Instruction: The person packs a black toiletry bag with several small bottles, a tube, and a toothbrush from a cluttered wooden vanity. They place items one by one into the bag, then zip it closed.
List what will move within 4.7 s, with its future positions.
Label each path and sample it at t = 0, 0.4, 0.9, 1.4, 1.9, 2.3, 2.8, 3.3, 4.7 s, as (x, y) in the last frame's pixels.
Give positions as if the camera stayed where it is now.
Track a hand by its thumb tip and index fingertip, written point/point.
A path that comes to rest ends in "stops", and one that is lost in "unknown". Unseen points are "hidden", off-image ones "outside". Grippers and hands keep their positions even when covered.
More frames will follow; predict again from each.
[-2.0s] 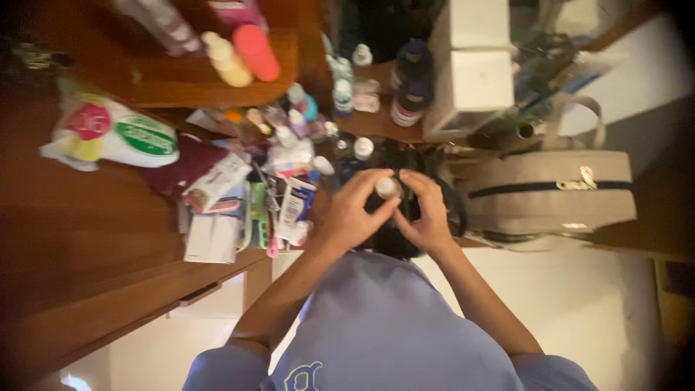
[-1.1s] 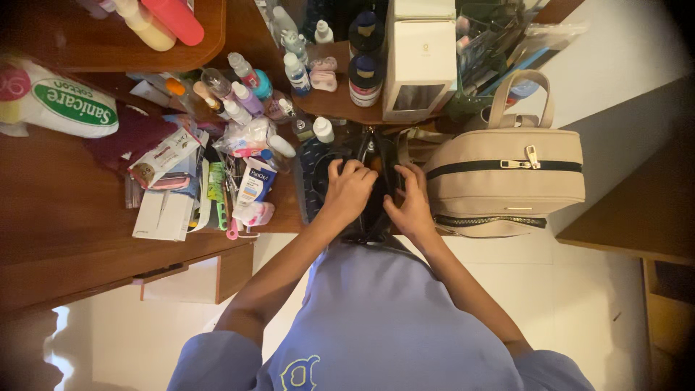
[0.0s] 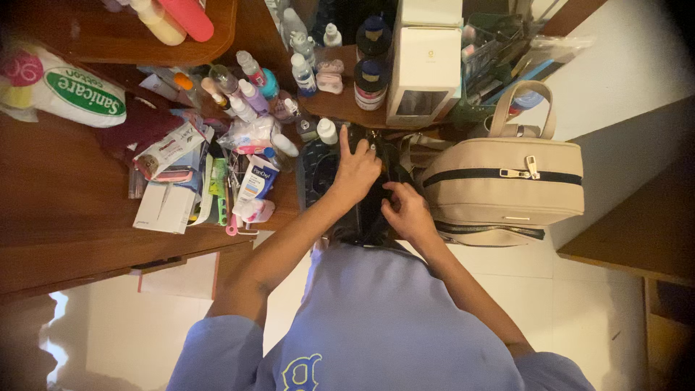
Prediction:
black toiletry bag: (371, 198) (369, 195) (350, 186) (350, 186) (350, 186) (350, 186) (350, 186) (350, 186) (383, 202)
clear bottle with frosted cap: outside outside outside outside outside (118, 30) (140, 65) (314, 152) hidden
left hand: (368, 170)/(369, 166) (369, 178)/(377, 166) (294, 130)/(286, 113) (112, 53)/(80, 37) (88, 1)/outside (81, 31)/(17, 8) (111, 66)/(54, 47) (286, 161)/(262, 121) (384, 188)/(390, 178)
right hand: (383, 202)/(384, 186) (380, 198)/(382, 185) (307, 131)/(310, 113) (187, 67)/(189, 30) (170, 83)/(164, 52) (171, 78)/(175, 42) (187, 81)/(188, 42) (296, 161)/(303, 132) (395, 202)/(404, 178)

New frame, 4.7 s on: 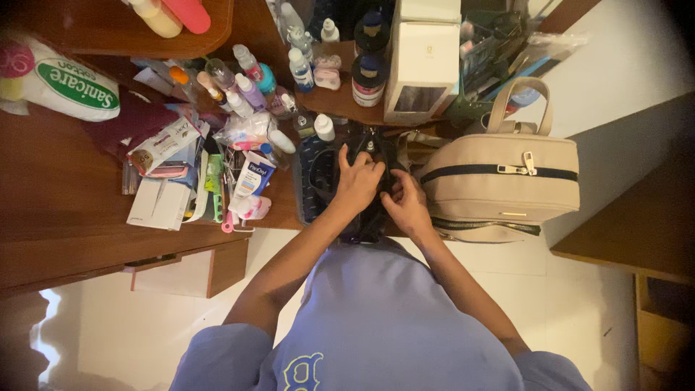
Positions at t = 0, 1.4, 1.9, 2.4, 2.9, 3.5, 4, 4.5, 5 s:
black toiletry bag: (371, 195) (366, 189) (362, 192) (365, 189) (364, 189) (361, 186) (368, 188) stops
white bottle: (324, 127) (329, 130) (357, 181) hidden hidden hidden hidden hidden hidden
small purple bottle: (250, 92) (250, 92) (250, 92) (250, 92) (250, 92) (250, 92) (250, 92) (261, 97) (258, 104)
left hand: (372, 180)/(379, 171) (331, 134)/(325, 119) (356, 184)/(350, 164) (362, 178)/(363, 172) (355, 181)/(358, 174) (361, 187)/(361, 179) (258, 151)/(244, 137) (210, 102)/(191, 83) (232, 104)/(218, 78)
right hand: (383, 194)/(392, 171) (382, 188)/(390, 167) (380, 186)/(390, 164) (381, 187)/(389, 167) (379, 188)/(381, 169) (369, 183)/(370, 163) (287, 151)/(291, 128) (243, 104)/(246, 82) (247, 106)/(252, 87)

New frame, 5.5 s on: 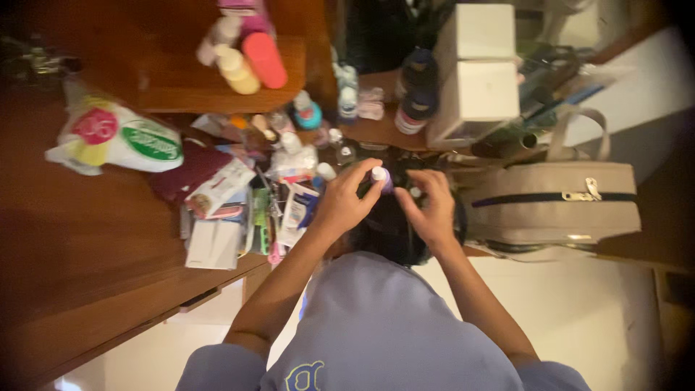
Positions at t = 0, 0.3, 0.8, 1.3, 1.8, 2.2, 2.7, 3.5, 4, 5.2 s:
black toiletry bag: (407, 217) (407, 217) (420, 218) (419, 217) (415, 217) (418, 217) (419, 215) (401, 205) stops
small purple bottle: (381, 179) (427, 209) (429, 214) (430, 219) (432, 223) (432, 223) (432, 223) hidden hidden hidden
clear bottle with pink label: (282, 115) (282, 115) (282, 115) (282, 115) (282, 115) (282, 115) (282, 115) (282, 115) (272, 124) (285, 174)
left hand: (382, 181)/(377, 161) (427, 209)/(427, 189) (427, 225)/(432, 219) (425, 217)/(433, 205) (413, 210)/(411, 194) (404, 207)/(405, 191) (396, 206)/(400, 194) (379, 189)/(374, 175) (278, 124)/(254, 110) (292, 183)/(269, 168)
right hand: (399, 192)/(411, 173) (440, 213)/(456, 195) (444, 221)/(451, 200) (445, 222)/(449, 205) (443, 213)/(439, 194) (454, 212)/(453, 191) (457, 213)/(452, 195) (398, 187)/(404, 158) (294, 158)/(303, 135) (300, 157)/(305, 141)

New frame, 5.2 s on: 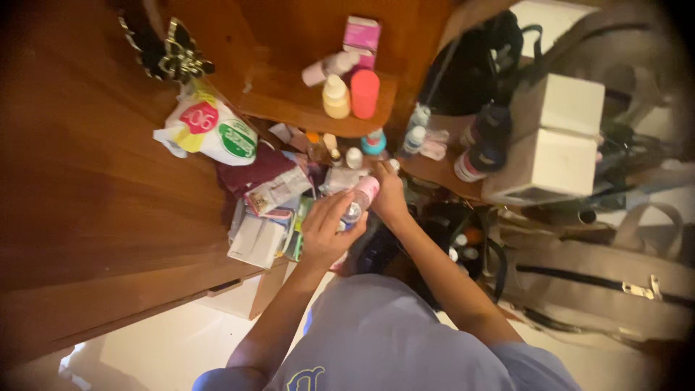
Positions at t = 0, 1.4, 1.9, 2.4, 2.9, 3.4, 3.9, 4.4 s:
black toiletry bag: (451, 252) (472, 272) (475, 270) stops
small bottle with blue cap: (391, 217) (391, 217) (391, 217) (391, 217) (391, 217) (391, 217) (385, 212) (380, 208)
left hand: (362, 211)/(349, 194) (459, 277)/(464, 270) (475, 275)/(475, 270) (495, 274)/(491, 268) (487, 259)/(484, 256) (476, 272)/(476, 268) (470, 268)/(471, 252) (382, 207)/(373, 196)
right hand: (361, 181)/(370, 167) (493, 274)/(496, 259) (496, 274)/(499, 260) (499, 276)/(501, 261) (501, 277)/(504, 261) (495, 273)/(500, 256) (485, 268)/(492, 249) (423, 253)/(427, 232)

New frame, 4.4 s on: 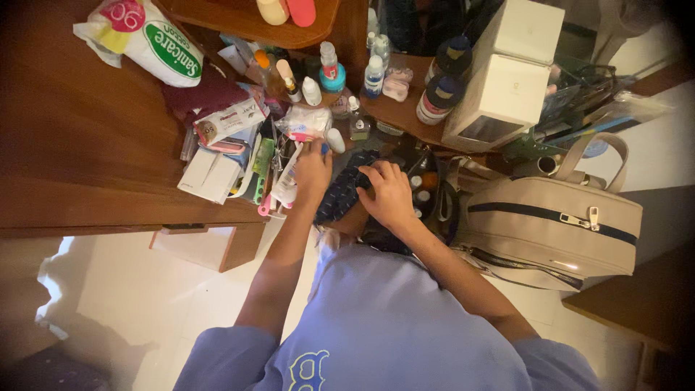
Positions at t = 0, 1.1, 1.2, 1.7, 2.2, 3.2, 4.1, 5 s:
small bottle with blue cap: (325, 149) (408, 219) (410, 221) hidden hidden hidden hidden (408, 232)
square glass perfume bottle: (358, 127) (358, 127) (358, 127) (358, 127) (358, 127) (359, 129) (375, 152) (320, 214)
left hand: (331, 152)/(322, 140) (413, 223)/(419, 207) (413, 228)/(420, 213) (407, 228)/(411, 229) (412, 224)/(414, 224) (367, 143)/(366, 122) (376, 160)/(372, 152) (318, 219)/(313, 210)
right hand: (361, 191)/(363, 167) (426, 221)/(439, 205) (427, 221)/(438, 205) (430, 224)/(438, 208) (429, 223)/(438, 207) (419, 200)/(428, 184) (400, 201)/(407, 179) (316, 224)/(319, 193)

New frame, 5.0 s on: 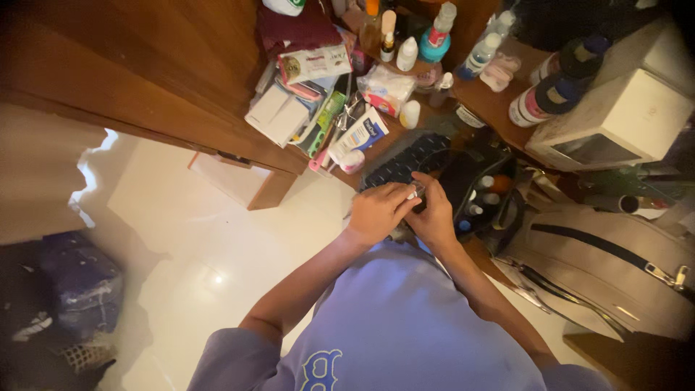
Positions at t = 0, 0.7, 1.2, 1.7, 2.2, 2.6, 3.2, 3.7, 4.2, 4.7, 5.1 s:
black toiletry bag: (469, 195) (469, 195) (484, 219) (485, 222) (490, 228) (484, 230) (492, 224) (491, 221) (491, 223) (487, 213) (487, 213)
square glass perfume bottle: (415, 195) (500, 218) (532, 250) (531, 253) (536, 240) (543, 251) (537, 249) hidden hidden hidden hidden
left hand: (416, 201)/(412, 190) (479, 226)/(491, 206) (509, 252)/(522, 236) (510, 245)/(524, 229) (518, 233)/(524, 215) (525, 241)/(517, 222) (518, 244)/(520, 233) (502, 237)/(501, 235) (499, 239)/(505, 234) (457, 216)/(456, 207) (372, 186)/(376, 159)
right hand: (400, 204)/(415, 174) (485, 241)/(525, 222) (502, 255)/(523, 239) (509, 259)/(531, 239) (511, 265)/(510, 254) (510, 266)/(521, 250) (511, 264)/(529, 247) (510, 262)/(525, 243) (506, 263)/(528, 236) (473, 233)/(490, 209) (410, 198)/(416, 173)

